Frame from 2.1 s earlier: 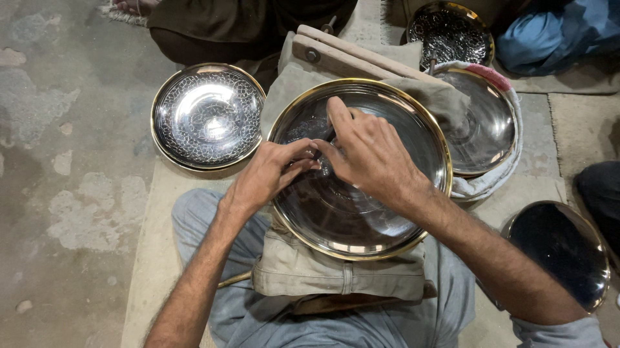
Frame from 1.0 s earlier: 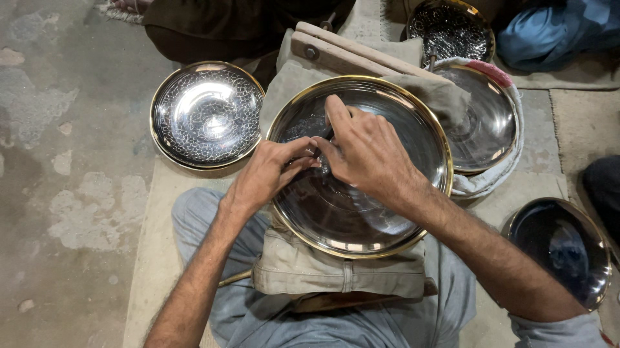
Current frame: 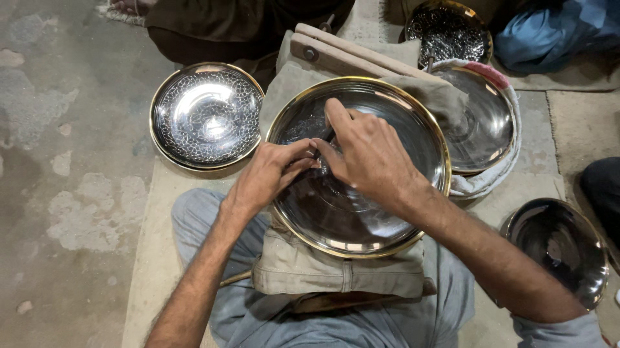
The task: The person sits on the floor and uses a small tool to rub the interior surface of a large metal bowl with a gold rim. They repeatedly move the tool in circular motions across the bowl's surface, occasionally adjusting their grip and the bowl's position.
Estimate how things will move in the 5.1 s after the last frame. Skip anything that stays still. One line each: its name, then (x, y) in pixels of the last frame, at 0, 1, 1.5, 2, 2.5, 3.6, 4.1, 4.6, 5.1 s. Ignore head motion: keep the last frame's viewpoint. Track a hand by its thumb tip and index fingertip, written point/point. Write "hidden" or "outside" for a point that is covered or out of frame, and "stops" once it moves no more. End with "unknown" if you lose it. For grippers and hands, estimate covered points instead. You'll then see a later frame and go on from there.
small metal hand tool: (322, 145) (318, 163) (319, 176) (319, 178) (322, 185) (327, 188) (331, 193) stops
left hand: (314, 164)/(318, 146) (266, 170)/(245, 144) (274, 166)/(262, 138) (282, 192)/(264, 155) (276, 168)/(261, 148) (272, 136)/(260, 119) (277, 130)/(269, 111) (276, 147)/(266, 123) (276, 164)/(261, 137)
right hand: (318, 141)/(336, 126) (318, 159)/(318, 159) (342, 174)/(339, 178) (337, 178)/(336, 184) (333, 183)/(328, 186) (334, 194)/(331, 189) (333, 196)/(337, 193) (343, 197)/(330, 194) (348, 199)/(339, 198)

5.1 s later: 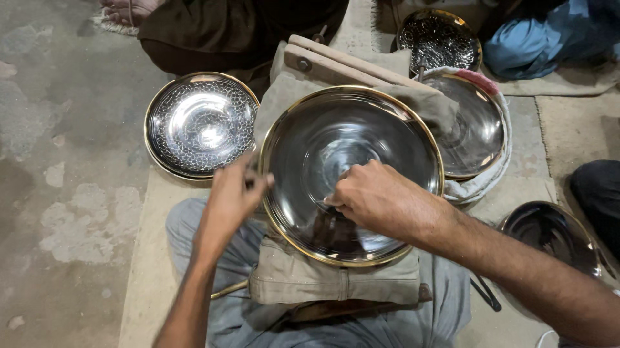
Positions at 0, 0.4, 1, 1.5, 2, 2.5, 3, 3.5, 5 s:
small metal hand tool: (327, 204) (327, 204) (327, 204) (327, 203) (330, 203) (320, 169) (315, 170) (314, 170) (319, 193)
left hand: (272, 173)/(256, 145) (277, 193)/(261, 166) (279, 190)/(262, 163) (278, 131)/(273, 114) (273, 145)/(265, 126) (294, 133)/(315, 126) (308, 100)/(337, 142) (308, 101)/(338, 142) (271, 163)/(261, 140)
right hand: (343, 206)/(335, 205) (338, 209)/(339, 206) (339, 208)/(351, 207) (338, 205)/(355, 204) (335, 208)/(350, 205) (329, 177)/(323, 171) (322, 176)/(318, 167) (324, 168)/(322, 167) (337, 188)/(339, 194)

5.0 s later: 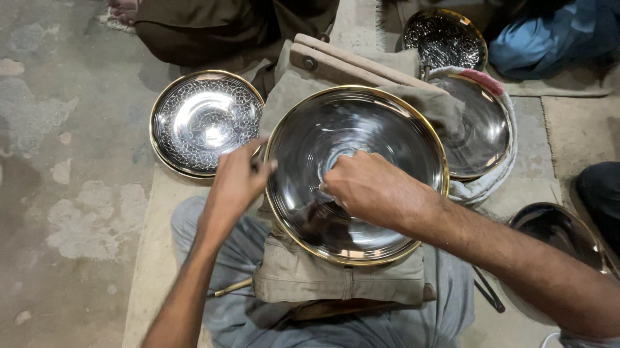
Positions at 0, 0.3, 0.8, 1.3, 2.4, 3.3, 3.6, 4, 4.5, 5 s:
small metal hand tool: (324, 192) (325, 190) (331, 193) (332, 197) (332, 202) (332, 205) (334, 206) (338, 207) (330, 183) (319, 179)
left hand: (276, 161)/(266, 139) (282, 171)/(263, 143) (286, 135)/(273, 113) (282, 135)/(275, 117) (280, 167)/(267, 138) (277, 134)/(275, 114) (295, 108)/(306, 93) (303, 105)/(319, 87) (313, 126)/(342, 133) (307, 112)/(347, 146)
right hand: (341, 188)/(343, 193) (340, 191)/(348, 194) (344, 194)/(329, 194) (343, 199)/(336, 197) (346, 200)/(365, 204) (349, 205)/(357, 207) (348, 207)/(353, 207) (350, 204)/(363, 205) (342, 188)/(332, 186) (332, 175)/(329, 175)

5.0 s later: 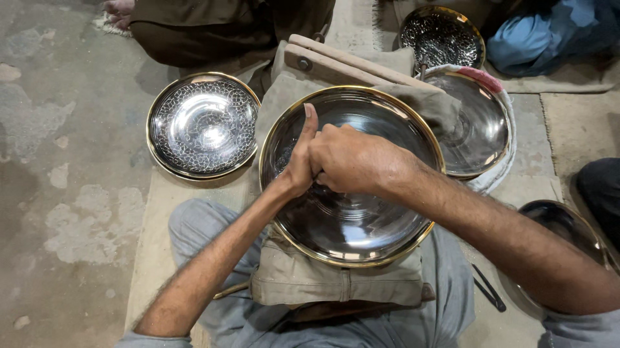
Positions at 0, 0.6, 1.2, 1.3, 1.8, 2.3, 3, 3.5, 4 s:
small metal hand tool: (317, 180) (317, 181) (317, 182) (317, 183) (317, 183) (316, 182) (319, 189) (321, 191) (326, 195)
left hand: (304, 113)/(345, 146) (305, 113)/(341, 153) (302, 119)/(344, 133) (303, 118)/(346, 139) (304, 118)/(345, 144) (307, 126)/(339, 123) (271, 186)/(260, 164) (267, 191)/(256, 168) (265, 145)/(261, 127)
right hand: (330, 176)/(326, 176) (329, 173)/(333, 175) (329, 174)/(335, 171) (330, 173)/(336, 171) (330, 174)/(335, 173) (331, 174)/(333, 172) (334, 182)/(333, 185) (329, 184)/(335, 187) (340, 192)/(328, 196)

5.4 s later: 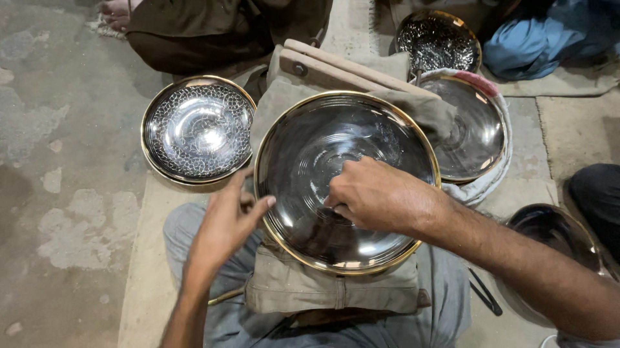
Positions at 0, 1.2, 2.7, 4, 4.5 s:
small metal hand tool: (327, 206) (330, 210) (328, 210) (317, 176) (318, 180)
left hand: (269, 196)/(253, 168) (275, 178)/(258, 147) (266, 200)/(255, 174) (306, 100)/(341, 138) (304, 104)/(346, 120)
right hand: (342, 208)/(331, 208) (354, 207)/(338, 210) (353, 209)/(356, 209) (330, 171)/(320, 169) (332, 165)/(332, 159)

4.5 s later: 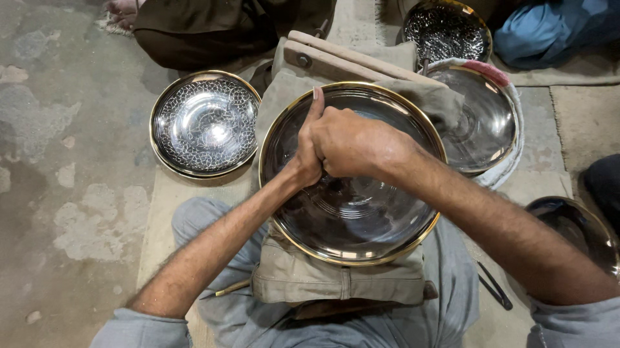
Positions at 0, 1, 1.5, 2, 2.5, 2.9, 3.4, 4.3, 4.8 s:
left hand: (309, 97)/(352, 113) (310, 101)/(339, 89) (322, 126)/(323, 82) (314, 93)/(345, 110) (258, 168)/(245, 153) (264, 153)/(261, 145) (329, 93)/(368, 124) (334, 113)/(339, 80) (341, 133)/(331, 84)
right hand: (337, 158)/(338, 152) (342, 158)/(341, 153) (342, 158)/(342, 152) (343, 154)/(337, 157) (342, 165)/(341, 163) (341, 169)/(341, 168) (338, 164)/(333, 160) (340, 157)/(330, 154) (337, 156)/(332, 152)

